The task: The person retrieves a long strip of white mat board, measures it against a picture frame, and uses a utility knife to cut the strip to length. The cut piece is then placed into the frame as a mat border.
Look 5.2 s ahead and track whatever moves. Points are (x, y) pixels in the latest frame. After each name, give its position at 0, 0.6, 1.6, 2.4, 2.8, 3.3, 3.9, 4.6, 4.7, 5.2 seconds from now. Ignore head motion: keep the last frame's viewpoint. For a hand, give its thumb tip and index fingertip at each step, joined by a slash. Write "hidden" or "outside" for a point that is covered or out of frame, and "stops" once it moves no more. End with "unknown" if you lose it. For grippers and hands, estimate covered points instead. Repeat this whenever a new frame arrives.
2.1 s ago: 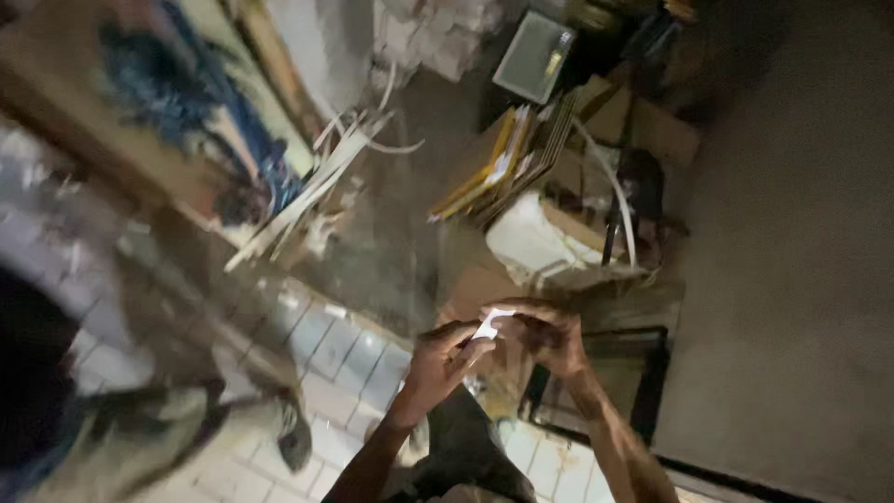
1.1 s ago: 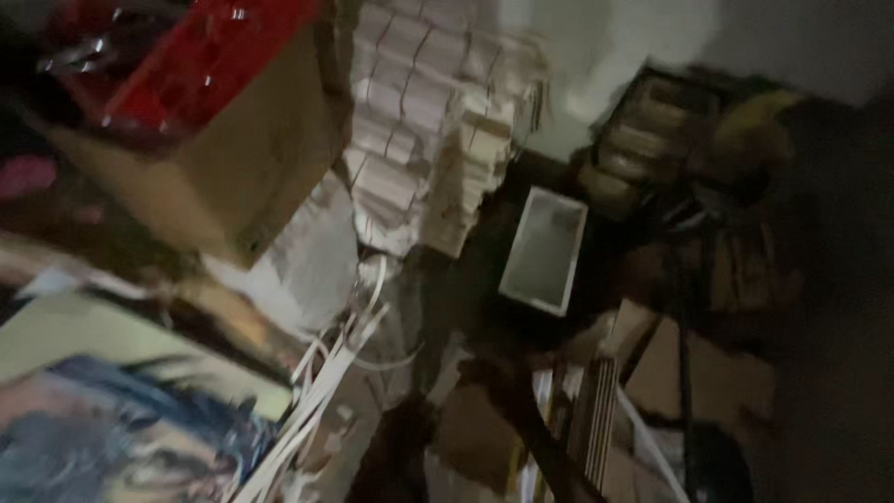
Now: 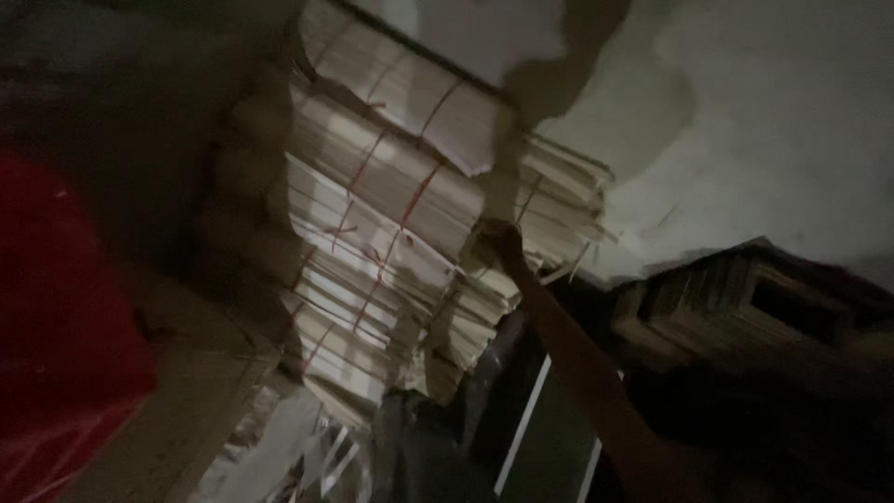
bunch of long white mat strips: (398, 175) (409, 214) (410, 237) (432, 255) (429, 243) (450, 269) (467, 288) outside outside outside
left hand: (368, 439)/(368, 447) (374, 485)/(376, 493) outside outside outside outside outside outside outside outside
right hand: (476, 233)/(484, 223) (477, 259)/(487, 251) (486, 277)/(493, 280) (505, 299)/(514, 285) (497, 291)/(503, 267) (505, 321)/(510, 301) (517, 342)/(536, 328) outside outside outside

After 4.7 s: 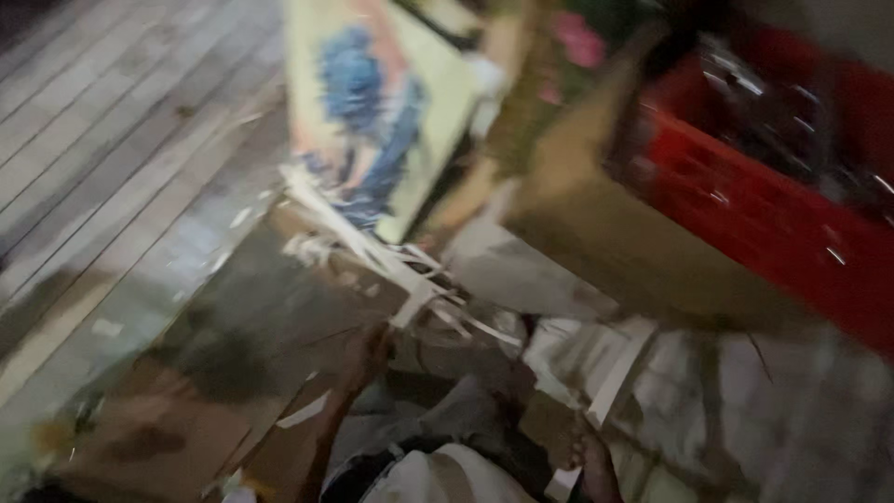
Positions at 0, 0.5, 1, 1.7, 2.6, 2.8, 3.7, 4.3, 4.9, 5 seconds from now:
single white mat strip (length template): (314, 407) (37, 330) outside outside outside outside outside outside outside outside
bunch of long white mat strips: (615, 377) (105, 255) outside outside outside outside outside outside stops
left hand: (400, 321)/(402, 313) (60, 315)/(89, 345) outside outside outside outside outside outside outside outside
right hand: (599, 413)/(583, 416) (229, 300)/(239, 296) outside outside outside outside outside outside outside outside

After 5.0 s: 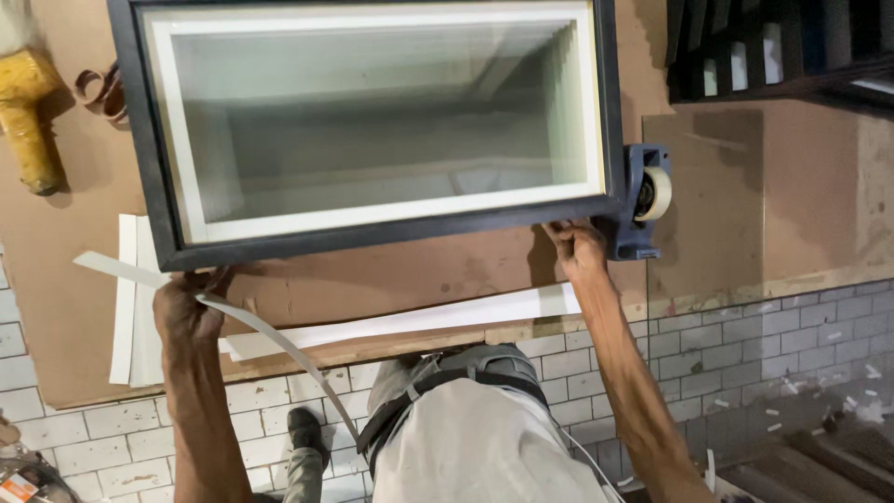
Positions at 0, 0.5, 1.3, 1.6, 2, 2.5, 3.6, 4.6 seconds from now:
single white mat strip (length template): (256, 323) (210, 385) (347, 295) (360, 287) (320, 313) (366, 354) (390, 340) (400, 333)
bunch of long white mat strips: (405, 320) (405, 320) (405, 320) (405, 320) (405, 320) (405, 320) (411, 339) (409, 335)
stack of black picture frames with glass: (374, 122) (362, 197) stops
left hand: (193, 261)/(194, 241) (123, 343)/(120, 314) (192, 264)/(201, 252) (190, 246)/(194, 231) (90, 315)/(113, 288) (228, 369)/(217, 362) (241, 374)/(245, 352) (237, 367)/(244, 350)
right hand: (559, 228)/(561, 192) (535, 290)/(531, 269) (425, 320)/(401, 300) (409, 296)/(392, 287) (414, 308)/(406, 288) (468, 353)/(462, 329) (510, 329)/(496, 303) (581, 302)/(570, 281)

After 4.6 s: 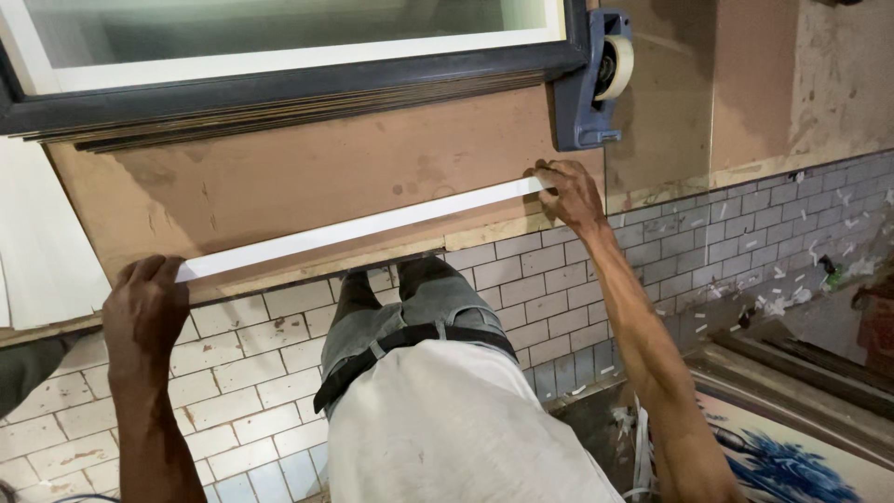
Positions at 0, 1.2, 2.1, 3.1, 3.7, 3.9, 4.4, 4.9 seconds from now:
single white mat strip (length template): (356, 228) (350, 228) (327, 209) (337, 206) stops
bunch of long white mat strips: (366, 225) (359, 225) (336, 204) (345, 204) stops
left hand: (172, 272)/(178, 254) (190, 259)/(133, 250) (138, 241)/(97, 231) (126, 243)/(136, 228) (133, 243)/(138, 229) (131, 243)/(141, 228) stops
right hand: (538, 191)/(527, 169) (537, 180)/(550, 161) (523, 172)/(534, 146) (529, 171)/(524, 145) (527, 172)/(523, 143) (528, 171)/(521, 143) (530, 169)/(525, 142) (530, 176)/(525, 140)

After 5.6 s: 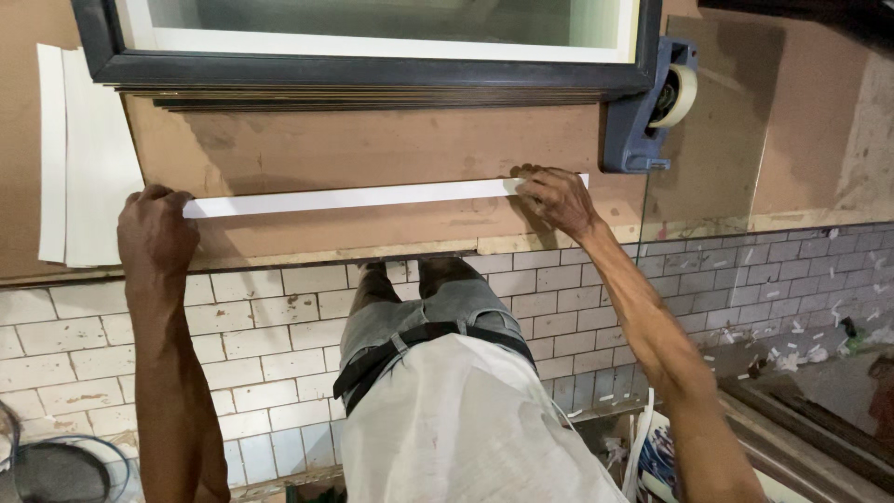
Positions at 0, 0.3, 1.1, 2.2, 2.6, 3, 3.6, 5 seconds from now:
single white mat strip (length template): (366, 197) (367, 193) (360, 189) (342, 192) (344, 184) (350, 183) (349, 178) (355, 182)
bunch of long white mat strips: (381, 196) (386, 193) (381, 188) (353, 191) (360, 184) (366, 182) (360, 177) (367, 182)
teal and red utility knife: hidden hidden hidden hidden outside outside outside (19, 121)
left hand: (180, 211)/(193, 188) (170, 195)/(192, 169) (206, 206)/(205, 195) (187, 198)/(165, 198) (192, 202)/(158, 175) (170, 192)/(182, 175) outside (233, 186)/(228, 163)
right hand: (510, 193)/(513, 186) (519, 192)/(515, 183) (447, 195)/(445, 173) (294, 201)/(284, 192) (284, 195)/(275, 188) (279, 188)/(270, 184) stops

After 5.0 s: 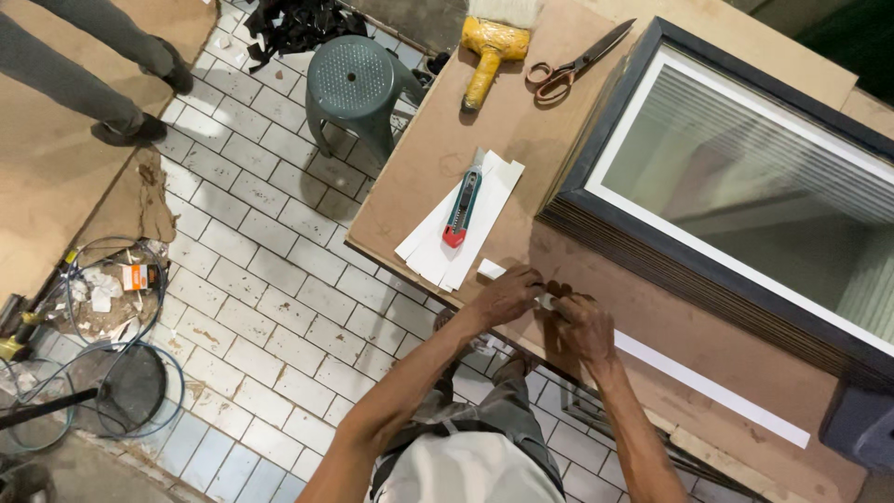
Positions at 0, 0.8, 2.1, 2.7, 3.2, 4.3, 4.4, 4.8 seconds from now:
single white mat strip (length template): (631, 348) (611, 339) (623, 366) (613, 362) (621, 369) (615, 338) (640, 356) (647, 378)
bunch of long white mat strips: (643, 354) (618, 343) (628, 369) (619, 366) (626, 372) (625, 342) (648, 360) (651, 380)
teal and red utility knife: (464, 204) (472, 214) (768, 441) (780, 445) (760, 444) hidden hidden outside
left hand: (544, 301)/(553, 286) (540, 308)/(558, 289) (552, 328)/(570, 311) (701, 416)/(711, 389) (751, 452)/(772, 436) (763, 416)/(773, 404) (753, 421)/(765, 411) (752, 450)/(768, 434)
right hand: (556, 313)/(555, 304) (447, 201)/(465, 191) (747, 433)/(769, 444) (758, 432)/(777, 438) (749, 438)/(760, 443) unknown

